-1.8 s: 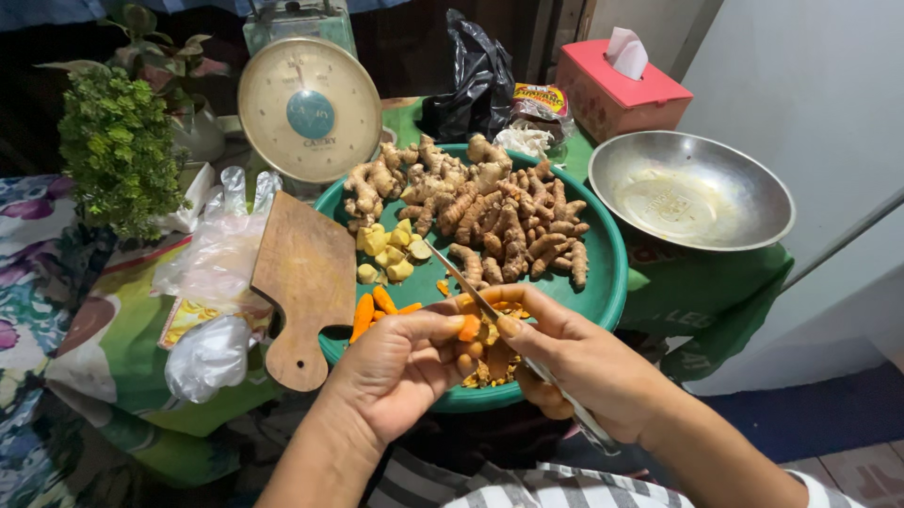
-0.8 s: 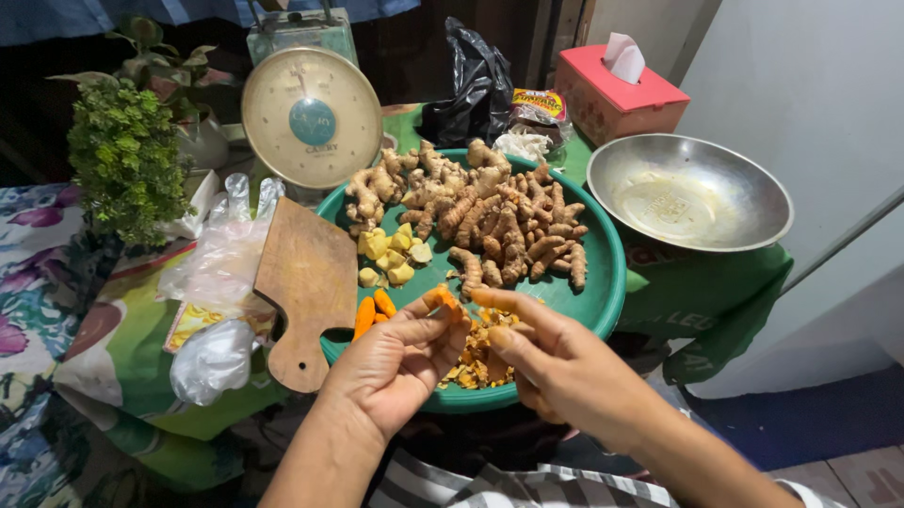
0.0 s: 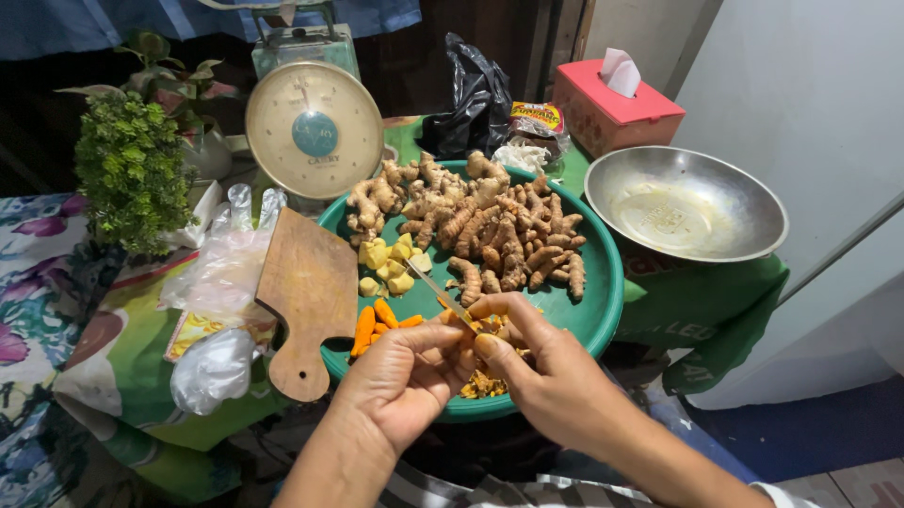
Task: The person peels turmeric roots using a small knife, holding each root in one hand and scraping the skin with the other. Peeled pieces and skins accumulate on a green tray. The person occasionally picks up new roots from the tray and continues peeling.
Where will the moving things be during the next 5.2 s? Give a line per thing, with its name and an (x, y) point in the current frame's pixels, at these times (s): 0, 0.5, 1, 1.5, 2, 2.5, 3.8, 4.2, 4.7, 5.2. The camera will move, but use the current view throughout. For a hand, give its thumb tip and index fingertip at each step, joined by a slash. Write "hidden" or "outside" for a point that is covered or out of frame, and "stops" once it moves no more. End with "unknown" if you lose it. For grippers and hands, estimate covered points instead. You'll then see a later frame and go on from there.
small steel knife: (476, 330) (477, 332) (495, 348) (514, 365) (531, 360) hidden (524, 359) (504, 352) (478, 343) (493, 348)
small peeled orange turmeric piece: (451, 309) (455, 312) (475, 341) (463, 345) (466, 333) (446, 310) (472, 329) (450, 313) (450, 310) (471, 338)
left hand: (447, 330)/(457, 315) (451, 329)/(457, 313) (461, 339)/(470, 320) (452, 327)/(463, 316) (449, 327)/(455, 307) (436, 323)/(436, 302) (455, 330)/(464, 314) (440, 327)/(441, 305) (445, 329)/(448, 310) (457, 331)/(464, 317)
right hand: (480, 342)/(470, 312) (484, 346)/(465, 320) (492, 333)/(470, 318) (502, 342)/(474, 314) (518, 323)/(487, 299) (493, 355)/(465, 313) (511, 322)/(486, 316) (494, 354)/(464, 321) (485, 351)/(466, 329) (496, 339)/(474, 313)

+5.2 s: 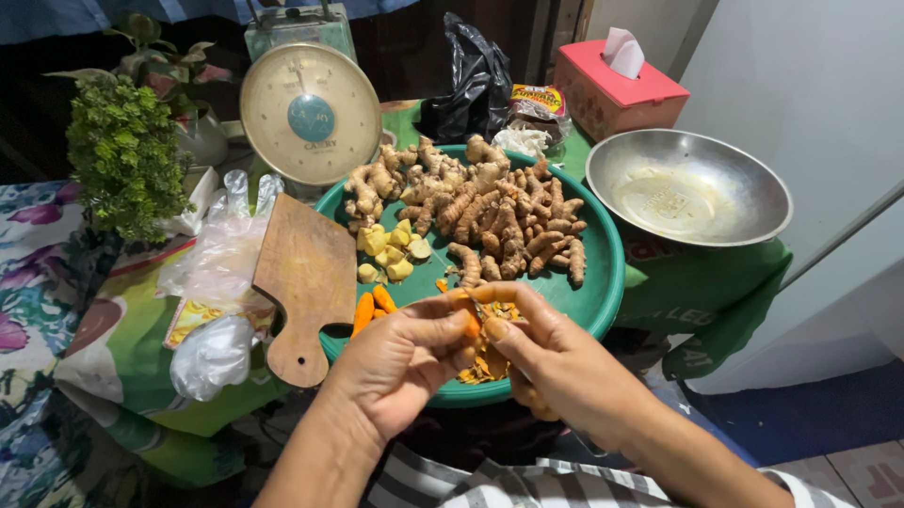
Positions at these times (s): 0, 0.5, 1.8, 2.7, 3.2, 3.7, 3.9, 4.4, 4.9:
small steel knife: (492, 334) (508, 340) (550, 322) (600, 322) (604, 318) (603, 325) (610, 324) (607, 311) (611, 314)
small peeled orange turmeric piece: (470, 325) (465, 326) (418, 329) stops
left hand: (456, 317)/(463, 303) (450, 324)/(465, 307) (369, 313)/(357, 287) (486, 350)/(500, 337) (490, 300)/(496, 301) (535, 246)/(494, 218) (499, 207)/(491, 230) (507, 194)/(482, 153) (509, 182)/(509, 172)
right hand: (496, 325)/(473, 300) (498, 324)/(480, 307) (524, 328)/(515, 322) (570, 307)/(559, 312) (572, 304)/(560, 311) (572, 308)/(564, 321) (579, 310)/(570, 322) (578, 299)/(566, 305) (582, 303)/(574, 314)

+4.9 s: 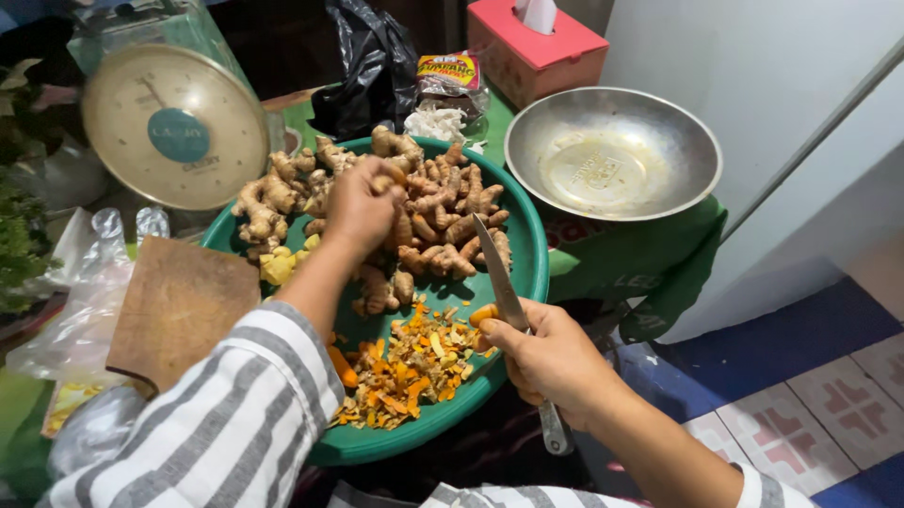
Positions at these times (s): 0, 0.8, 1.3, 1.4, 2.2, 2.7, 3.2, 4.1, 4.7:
small steel knife: (520, 330) (494, 342) (501, 358) (506, 363) (460, 430) (450, 453) (375, 421) (382, 425) (397, 429)
finger-shaped turmeric root: (390, 175) (389, 224) (374, 309) (380, 305) (345, 408) (332, 362) (331, 363) (341, 368) (345, 379)
left hand: (401, 189)/(399, 178) (369, 210)/(371, 210) (366, 292)/(363, 288) (396, 321)/(395, 301) (351, 403)/(323, 372) (314, 377)/(292, 335) (323, 381)/(297, 334) (329, 381)/(318, 338) (333, 377)/(332, 348)
right hand: (487, 324)/(481, 336) (465, 351)/(461, 359) (469, 370)/(455, 357) (472, 376)/(457, 350) (419, 422)/(418, 424) (391, 404)/(373, 357) (381, 442)/(346, 383) (380, 437)/(351, 374) (386, 424)/(357, 372)

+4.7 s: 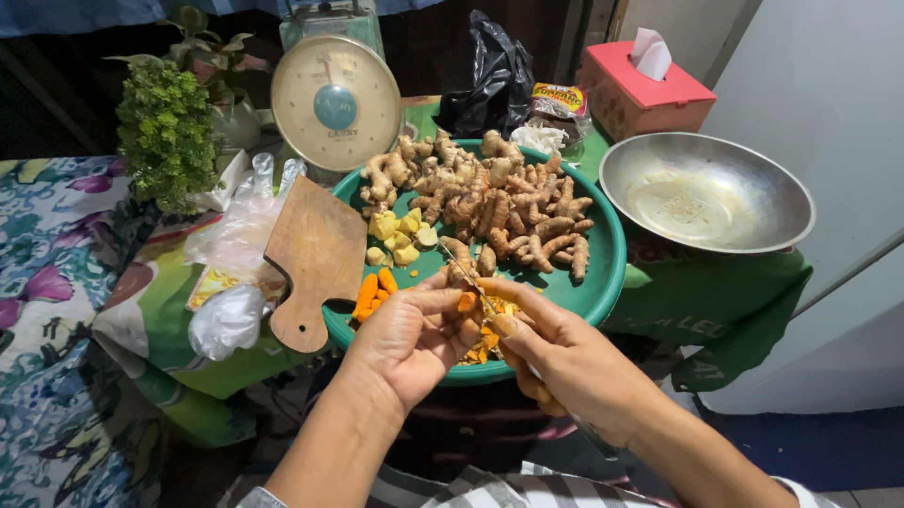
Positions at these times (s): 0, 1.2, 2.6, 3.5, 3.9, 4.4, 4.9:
small steel knife: (508, 336) (540, 345) hidden (547, 335) (537, 339) (486, 324) (488, 315)
finger-shaped turmeric root: (465, 296) (478, 316) (466, 321) (469, 310) (465, 302) stops
left hand: (458, 291)/(459, 271) (465, 305)/(477, 285) (470, 299)/(475, 300) (460, 293)/(470, 275) (450, 292)/(452, 286) (440, 300)/(439, 295) (448, 301)/(459, 291)
right hand: (505, 325)/(483, 288) (523, 297)/(502, 291) (502, 320)/(481, 294) (527, 295)/(505, 294) (515, 305)/(497, 288) (488, 339)/(470, 294) (488, 326)/(474, 290)

